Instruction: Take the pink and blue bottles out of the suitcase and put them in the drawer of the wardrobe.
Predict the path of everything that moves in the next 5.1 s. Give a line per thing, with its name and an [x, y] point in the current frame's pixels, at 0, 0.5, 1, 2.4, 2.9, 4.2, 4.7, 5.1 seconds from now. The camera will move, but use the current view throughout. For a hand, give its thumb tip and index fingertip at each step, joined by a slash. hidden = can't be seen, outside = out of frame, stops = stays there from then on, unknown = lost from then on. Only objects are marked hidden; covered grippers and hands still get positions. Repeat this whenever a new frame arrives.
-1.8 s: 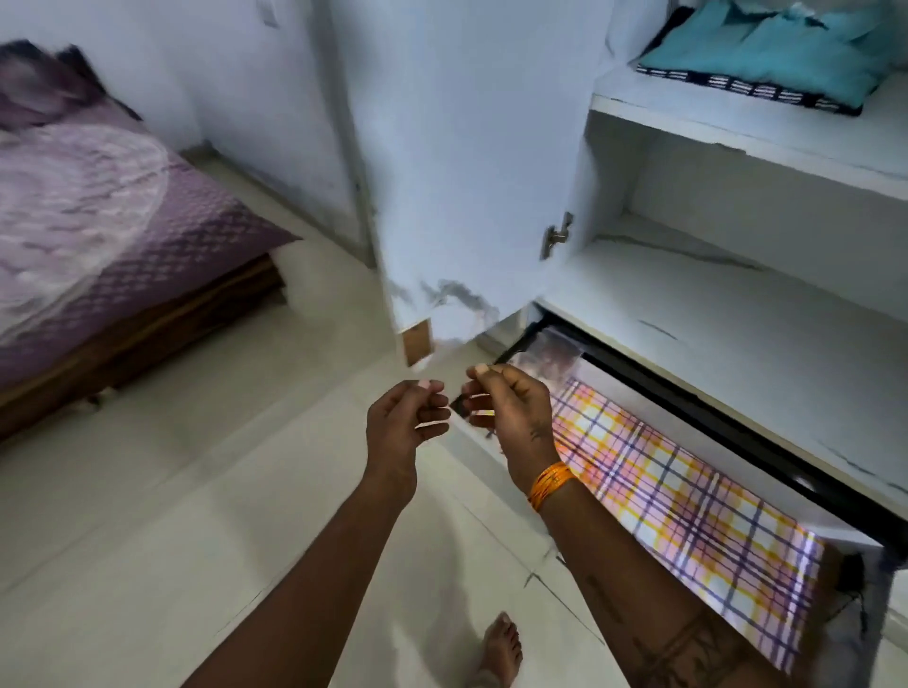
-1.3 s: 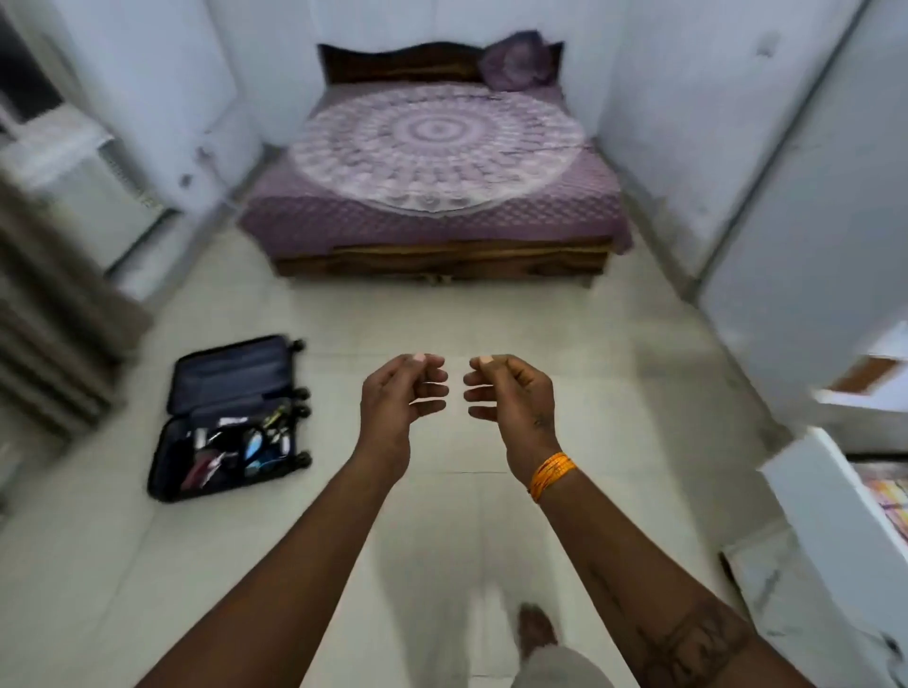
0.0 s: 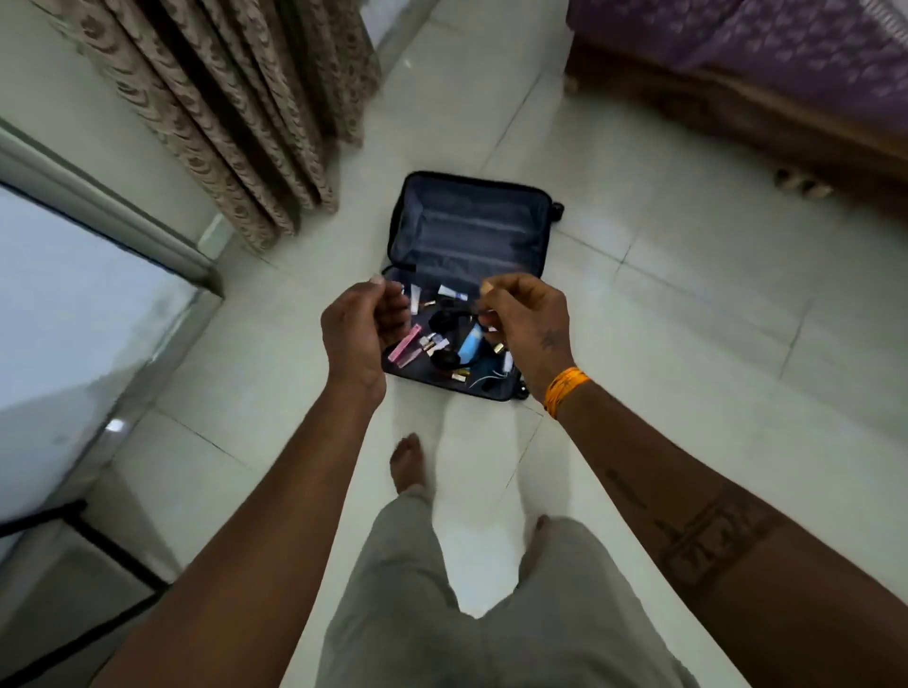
pink cream box: [404, 342] [404, 342] [410, 336] [460, 298] [603, 237] outside hidden hidden
light blue tube bottle: [471, 343] [471, 343] [473, 337] [507, 304] [671, 291] hidden hidden hidden
left hand: [383, 284]/[401, 292] [400, 315]/[406, 316] [411, 350]/[407, 339] [458, 295]/[459, 282] [638, 194]/[624, 213] outside unknown
right hand: [485, 291]/[481, 297] [445, 332]/[443, 331] [461, 343]/[472, 341] [507, 291]/[505, 295] [700, 240]/[659, 273] unknown

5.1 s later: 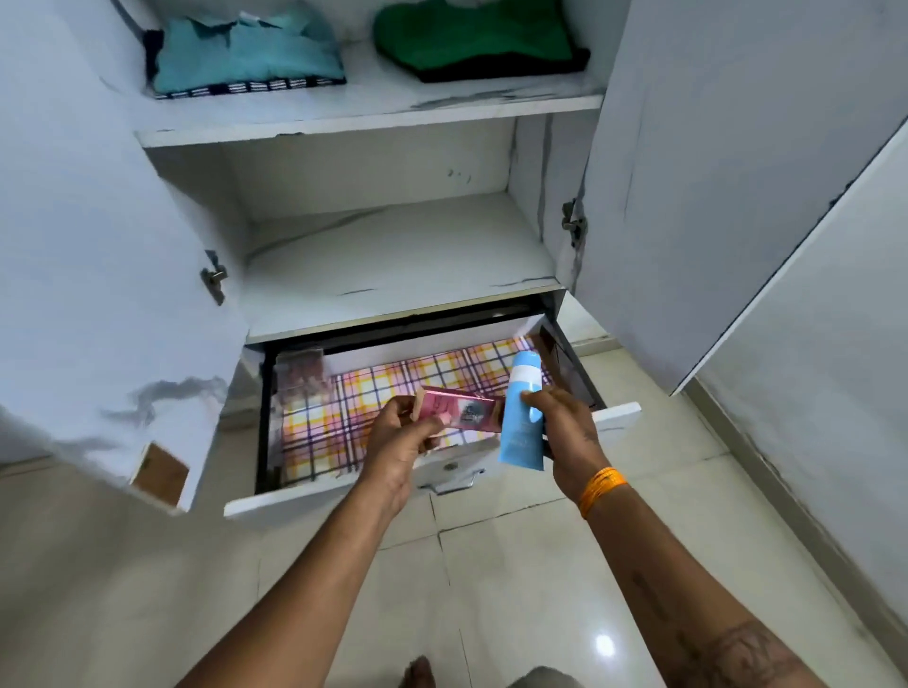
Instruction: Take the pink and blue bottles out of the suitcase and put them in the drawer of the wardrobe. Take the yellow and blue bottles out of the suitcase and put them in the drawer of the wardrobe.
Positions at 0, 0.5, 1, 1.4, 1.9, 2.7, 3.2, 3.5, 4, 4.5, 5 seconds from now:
pink cream box: [458, 410] [490, 352] [525, 391] [529, 394] [540, 394] [552, 391] [552, 391] hidden hidden hidden hidden
light blue tube bottle: [524, 410] [555, 355] [550, 391] [552, 389] [550, 371] [579, 387] [579, 387] hidden hidden hidden hidden
left hand: [447, 421]/[429, 409] [473, 357]/[468, 350] [511, 388]/[505, 384] [530, 400]/[513, 394] [538, 404]/[522, 396] [438, 331]/[442, 334] [257, 639]/[280, 612] outside unknown
right hand: [525, 400]/[526, 399] [550, 355]/[560, 348] [546, 390]/[549, 376] [553, 388]/[553, 371] [550, 385]/[557, 374] [482, 316]/[483, 326] [316, 533]/[323, 547] outside unknown

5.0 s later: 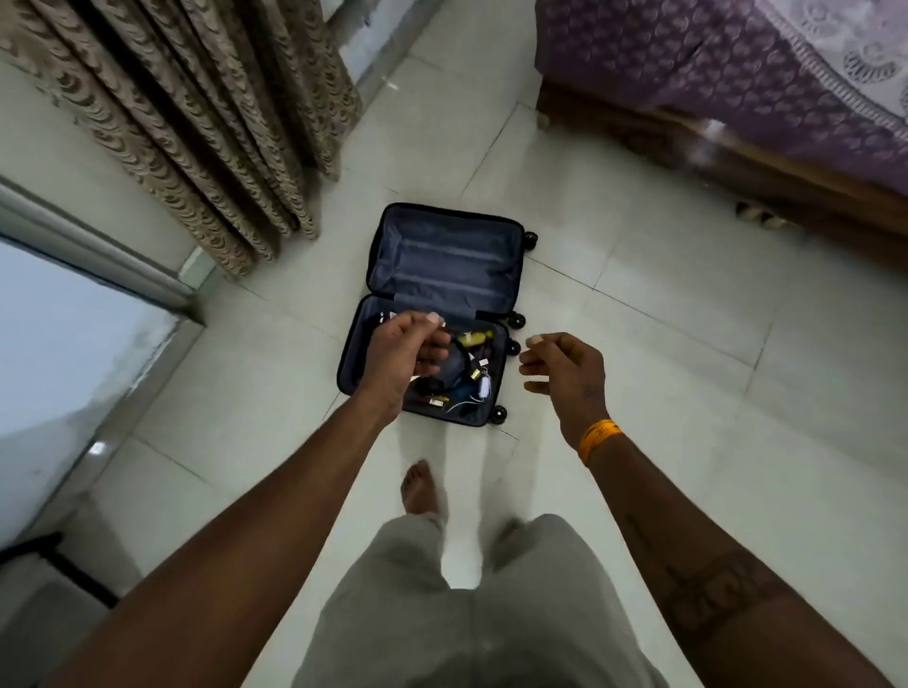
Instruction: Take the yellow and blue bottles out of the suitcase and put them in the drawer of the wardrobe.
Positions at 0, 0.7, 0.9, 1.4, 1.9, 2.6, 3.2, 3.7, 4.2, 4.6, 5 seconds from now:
yellow bottle: [474, 338] [474, 338] [474, 338] [478, 339] [466, 331] [449, 333] [468, 311] [546, 291] [785, 343] outside outside
blue perfume bottle with gold cap: [465, 387] [465, 387] [465, 387] [466, 384] [467, 381] [462, 379] [508, 328] [587, 326] [837, 432] outside outside
left hand: [435, 321]/[442, 328] [444, 349]/[453, 341] [454, 345]/[465, 340] [470, 345]/[468, 333] [469, 336]/[462, 330] [453, 337]/[445, 332] [472, 317]/[464, 310] [557, 304]/[549, 286] [801, 368]/[794, 331] outside outside
right hand: [536, 343]/[528, 352] [485, 359]/[479, 360] [476, 375]/[471, 376] [475, 384]/[474, 378] [457, 386]/[473, 376] [452, 381]/[465, 379] [505, 330]/[514, 322] [601, 326]/[607, 319] [896, 458]/[898, 453] outside outside

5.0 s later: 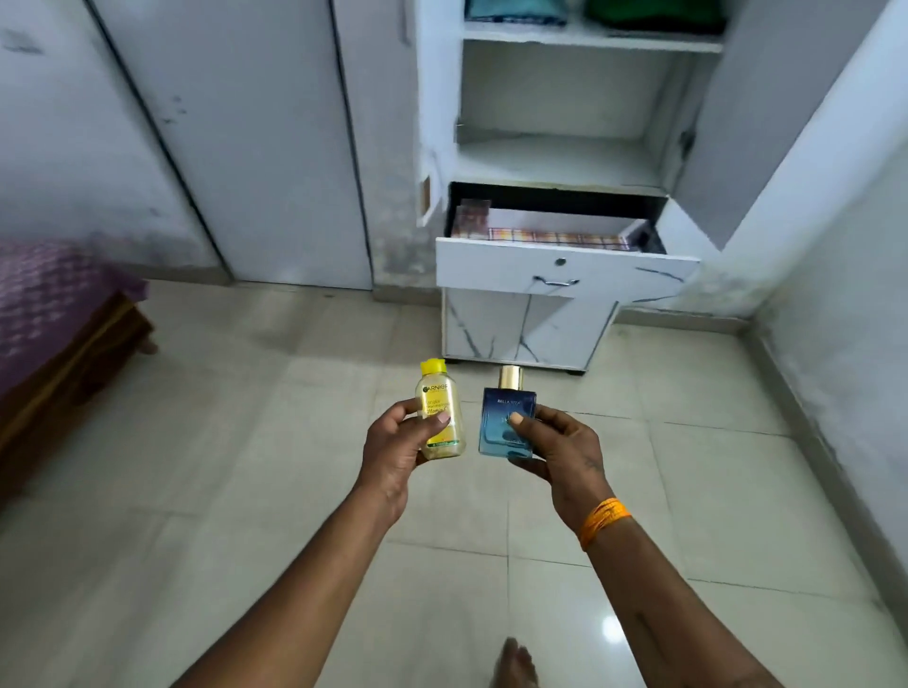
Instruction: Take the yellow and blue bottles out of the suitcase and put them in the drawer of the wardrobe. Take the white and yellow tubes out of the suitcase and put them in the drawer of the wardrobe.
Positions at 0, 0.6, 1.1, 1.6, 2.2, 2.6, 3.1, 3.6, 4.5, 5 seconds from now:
yellow bottle: [440, 410] [553, 274] [584, 227] [581, 261] [578, 279] [579, 282] [579, 282] hidden hidden hidden
blue perfume bottle with gold cap: [506, 417] [607, 288] [621, 253] [603, 287] [596, 295] [599, 297] [599, 297] hidden hidden hidden
left hand: [446, 420]/[432, 407] [563, 272]/[550, 270] [591, 216]/[581, 218] [593, 250]/[583, 252] [587, 267]/[573, 259] [585, 250]/[572, 246] [522, 184]/[520, 185] [422, 300]/[419, 301] outside outside
right hand: [514, 422]/[522, 412] [621, 271]/[630, 267] [627, 226]/[636, 233] [609, 254]/[622, 262] [620, 256]/[621, 258] [609, 231]/[613, 238] [544, 173]/[543, 182] [435, 263]/[436, 277] outside outside

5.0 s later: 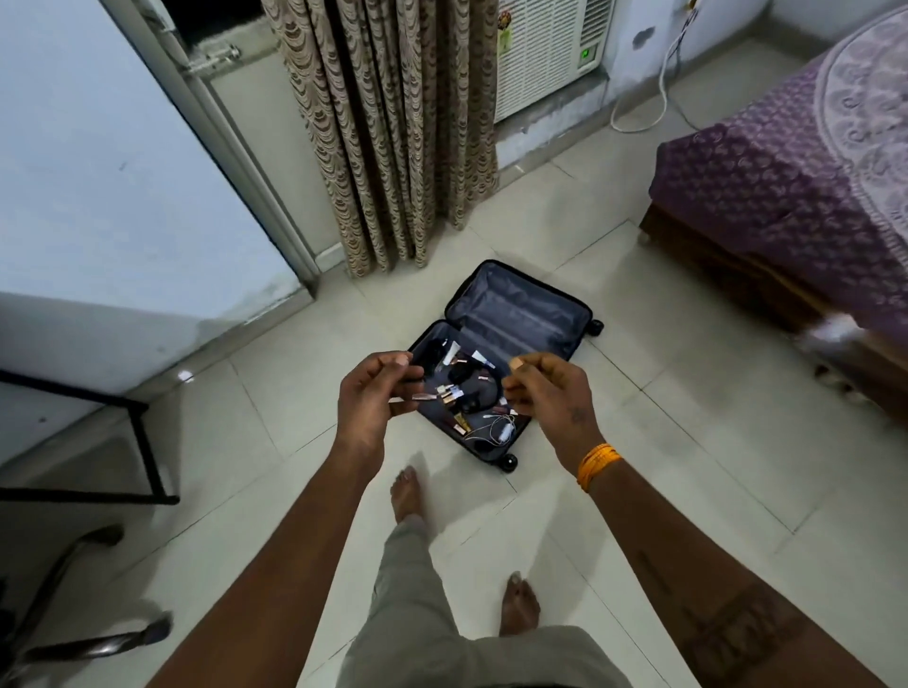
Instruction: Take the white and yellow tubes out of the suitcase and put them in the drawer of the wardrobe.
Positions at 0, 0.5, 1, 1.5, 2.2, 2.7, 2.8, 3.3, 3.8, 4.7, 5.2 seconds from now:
white tube with green print: [451, 352] [451, 352] [451, 352] [451, 352] [455, 346] [454, 351] [456, 355] [482, 386] [485, 384] [491, 381] [499, 329]
white tube with blue band: [482, 359] [482, 359] [482, 359] [482, 359] [481, 357] [477, 367] [481, 357] [506, 403] [502, 399] [516, 384] [538, 344]
small yellow tube: [461, 423] [461, 423] [461, 423] [461, 423] [461, 423] [461, 423] [461, 423] [461, 423] [472, 410] [493, 388] [512, 329]
slim pale pink tube: [424, 396] [424, 396] [424, 396] [432, 394] hidden hidden hidden [479, 374] hidden hidden [480, 343]
left hand: [403, 364]/[410, 363] [408, 311]/[410, 310] [422, 345]/[425, 345] [432, 398]/[432, 391] [455, 353]/[447, 345] [457, 359]/[452, 357] [460, 362]/[457, 360] [475, 395]/[478, 396] [468, 420]/[470, 419] [496, 384]/[494, 386] [513, 324]/[515, 326]
right hand: [514, 365]/[511, 373] [479, 323]/[476, 330] [467, 341]/[466, 347] [462, 355]/[461, 360] [478, 361]/[482, 356] [475, 361]/[484, 360] [477, 356]/[484, 359] [494, 400]/[495, 405] [486, 392]/[484, 397] [513, 385]/[509, 383] [532, 343]/[535, 339]

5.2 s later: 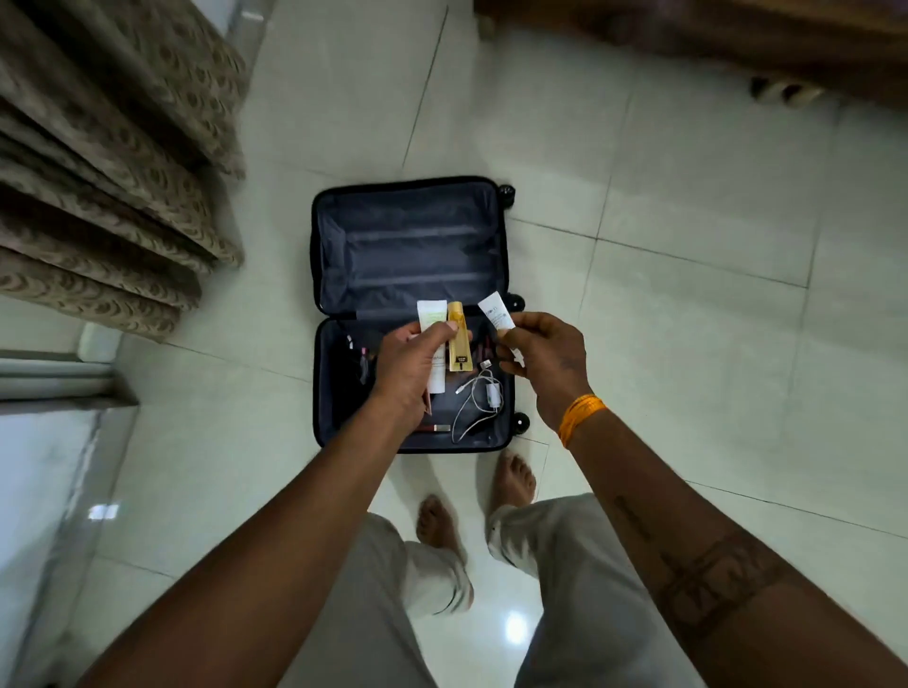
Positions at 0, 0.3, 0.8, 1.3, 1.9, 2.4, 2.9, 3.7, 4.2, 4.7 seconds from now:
white tube with green print: [433, 343] [503, 324] hidden hidden hidden hidden hidden hidden outside outside
white tube with blue band: [497, 312] [615, 288] hidden hidden hidden hidden hidden outside outside outside
small yellow tube: [458, 338] [522, 318] outside outside hidden hidden outside hidden hidden hidden
slim pale pink tube: [427, 401] [468, 439] outside hidden hidden hidden hidden hidden hidden hidden
left hand: [454, 331]/[458, 328] [558, 297]/[560, 299] unknown
right hand: [505, 340]/[504, 328] [650, 339]/[643, 315] unknown

